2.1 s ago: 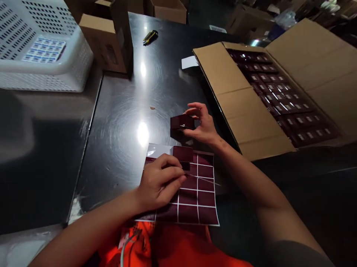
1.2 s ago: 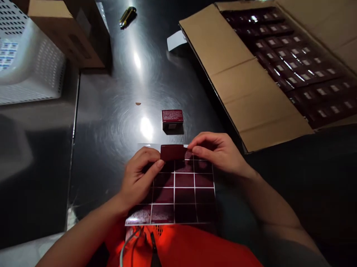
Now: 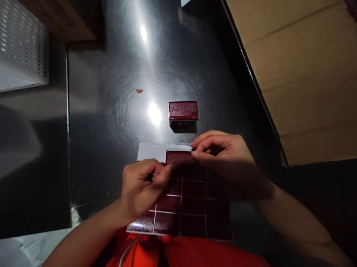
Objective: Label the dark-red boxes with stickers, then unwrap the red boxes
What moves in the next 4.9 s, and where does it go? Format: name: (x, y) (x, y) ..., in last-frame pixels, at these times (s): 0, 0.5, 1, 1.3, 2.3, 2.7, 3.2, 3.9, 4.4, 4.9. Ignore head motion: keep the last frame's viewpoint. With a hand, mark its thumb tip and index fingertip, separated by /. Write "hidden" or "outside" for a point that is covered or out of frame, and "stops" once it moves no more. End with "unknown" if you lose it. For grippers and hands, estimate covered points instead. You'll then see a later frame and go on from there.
small dark-red box: (184, 114) (184, 114) (184, 114) (184, 114) (184, 114) (184, 114) (184, 114) (184, 114) (184, 114) (203, 107)
small dark-red box: (181, 159) (181, 159) (181, 159) (181, 159) (181, 159) (181, 159) (178, 159) (178, 159) (175, 154) (150, 110)
left hand: (168, 165)/(161, 183) (168, 163)/(161, 183) (167, 163)/(161, 183) (168, 162)/(161, 182) (167, 162)/(160, 182) (163, 167)/(155, 178) (173, 180)/(183, 170) (165, 177)/(175, 172) (172, 174)/(167, 139) (145, 121)/(147, 103)
right hand: (190, 153)/(197, 157) (191, 152)/(197, 157) (191, 153)/(197, 157) (191, 153)/(196, 157) (192, 154)/(196, 157) (191, 152)/(199, 141) (201, 178)/(188, 171) (205, 181)/(195, 176) (190, 135)/(198, 95) (209, 115)/(212, 97)

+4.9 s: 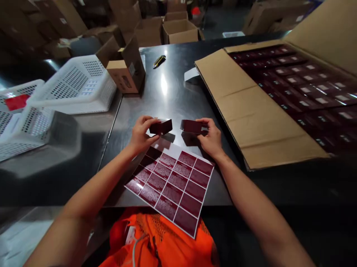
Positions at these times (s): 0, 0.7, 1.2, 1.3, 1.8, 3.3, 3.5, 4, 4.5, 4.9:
small dark-red box: (191, 127) (189, 130) (204, 126) (205, 126) (205, 122) (181, 95) (181, 104) stops
small dark-red box: (161, 127) (173, 129) (168, 122) (168, 122) (154, 117) (154, 114) (157, 116) (169, 124) (173, 131) (175, 131)
dark-red sticker: hidden hidden hidden hidden (155, 112) hidden hidden hidden (172, 129) (173, 128)
left hand: (157, 132)/(160, 122) (171, 136)/(170, 116) (159, 117)/(162, 114) (159, 115)/(164, 116) (143, 108)/(161, 115) (156, 118)/(151, 113) (160, 122)/(152, 114) (170, 132)/(163, 118) (171, 134)/(170, 123) (172, 135)/(170, 123)
right hand: (196, 132)/(196, 122) (185, 140)/(191, 123) (197, 130)/(209, 118) (198, 131)/(209, 118) (208, 120)/(209, 117) (177, 102)/(188, 93) (177, 111)/(185, 102) (167, 135)/(171, 113) (180, 137)/(176, 124) (175, 137)/(175, 124)

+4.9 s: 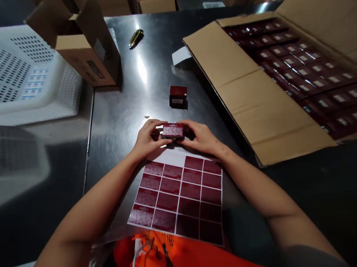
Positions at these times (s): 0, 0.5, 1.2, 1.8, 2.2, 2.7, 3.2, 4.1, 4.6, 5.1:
small dark-red box: (173, 131) (174, 133) (195, 122) (220, 104) (194, 114) (177, 131) (175, 128) (111, 129) stops
sheet of dark-red stickers: (179, 192) (179, 192) (179, 192) (179, 192) (179, 192) (179, 192) (179, 192) (176, 189) (170, 193) (170, 206)
dark-red sticker: (173, 130) hidden hidden hidden hidden hidden (175, 126) (106, 125) stops
dark-red sticker: (194, 163) (194, 163) (194, 163) (194, 163) (194, 163) (194, 163) (194, 163) (194, 163) (194, 163) (174, 174)
left hand: (173, 140)/(168, 124) (174, 143)/(169, 123) (173, 142)/(167, 126) (172, 141)/(169, 130) (171, 139)/(166, 125) (170, 139)/(168, 124) (167, 137)/(166, 125) (125, 144)/(110, 125) (161, 167)/(156, 164) (167, 175)/(161, 175)
right hand: (177, 141)/(174, 125) (179, 141)/(177, 126) (198, 135)/(190, 119) (218, 110)/(193, 115) (194, 127)/(187, 117) (178, 141)/(178, 126) (180, 135)/(180, 116) (182, 156)/(179, 155) (176, 156)/(175, 148) (170, 176)/(165, 171)

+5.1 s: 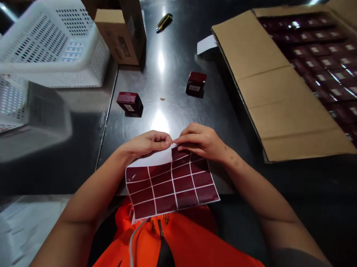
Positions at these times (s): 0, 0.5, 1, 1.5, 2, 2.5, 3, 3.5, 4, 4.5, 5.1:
small dark-red box: hidden hidden hidden hidden hidden hidden hidden hidden (193, 108) (173, 133) (178, 138)
sheet of dark-red stickers: (172, 178) (168, 182) (168, 183) (171, 170) (170, 151) stops
dark-red sticker: (180, 152) (179, 156) (178, 156) (214, 130) (212, 122) (217, 103) (309, 22) outside (310, 26) (200, 89) (205, 101)
left hand: (175, 146)/(169, 148) (180, 143)/(175, 152) (179, 145)/(174, 150) (172, 129)/(167, 135) (201, 127)/(191, 121) (198, 114)/(189, 100) (203, 140)/(208, 126) (200, 138)/(205, 132) (186, 106)/(188, 105) (166, 141)/(168, 121) (169, 145)/(171, 129)
right hand: (178, 149)/(173, 144) (177, 152)/(177, 146) (178, 150)/(172, 150) (212, 130)/(210, 129) (203, 121)/(201, 113) (224, 99)/(224, 99) (296, 49)/(304, 36) (310, 51)/outside unknown

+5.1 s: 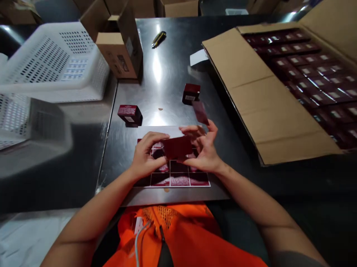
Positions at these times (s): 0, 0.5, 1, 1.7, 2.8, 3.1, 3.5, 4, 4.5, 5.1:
small dark-red box: (178, 147) (175, 150) (179, 151) (174, 148) (174, 146) (171, 143) (176, 150) stops
dark-red sticker: (200, 113) (197, 113) (191, 116) (198, 114) (206, 117) (199, 122) (185, 143) (178, 147) stops
left hand: (169, 154)/(171, 139) (173, 160)/(164, 130) (172, 156)/(172, 141) (175, 157)/(170, 137) (175, 155)/(170, 140) (177, 152)/(169, 140) (176, 156)/(172, 142) (173, 153)/(174, 141) stops
right hand: (177, 160)/(201, 121) (177, 159)/(199, 122) (180, 164)/(196, 124) (179, 156)/(199, 123) (212, 121)/(214, 118) (203, 125)/(206, 120) (192, 141)/(194, 122) (186, 146)/(192, 129) stops

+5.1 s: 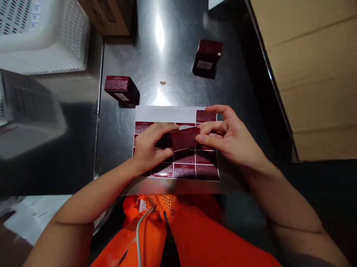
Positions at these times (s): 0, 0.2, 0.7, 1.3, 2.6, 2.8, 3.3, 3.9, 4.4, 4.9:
small dark-red box: (184, 139) (184, 139) (181, 136) (176, 137) (167, 125) (161, 119) (161, 113) (179, 140) (180, 137) (181, 140)
sheet of dark-red stickers: (175, 145) (175, 145) (173, 145) (166, 159) (172, 163) (180, 163) (188, 147) stops
dark-red sticker: (185, 138) (186, 139) (181, 135) (176, 134) hidden hidden hidden hidden hidden hidden
dark-red sticker: (206, 116) (206, 116) (206, 116) (195, 124) (196, 125) (206, 122) (242, 99) (219, 87) (222, 114) (185, 141)
left hand: (176, 142)/(180, 128) (176, 143)/(181, 129) (178, 143)/(177, 126) (175, 148)/(175, 128) (159, 124)/(169, 115) (151, 117)/(165, 113) (159, 119)/(167, 112) (182, 153)/(174, 122) (181, 144)/(178, 127) (181, 146)/(182, 130)
right hand: (195, 137)/(205, 113) (193, 139)/(205, 113) (211, 116)/(223, 101) (205, 123)/(200, 117) (208, 128)/(206, 134) (220, 126)/(217, 124) (263, 100)/(263, 103) (191, 148)/(233, 108) (237, 121)/(248, 116) (199, 136)/(210, 112)

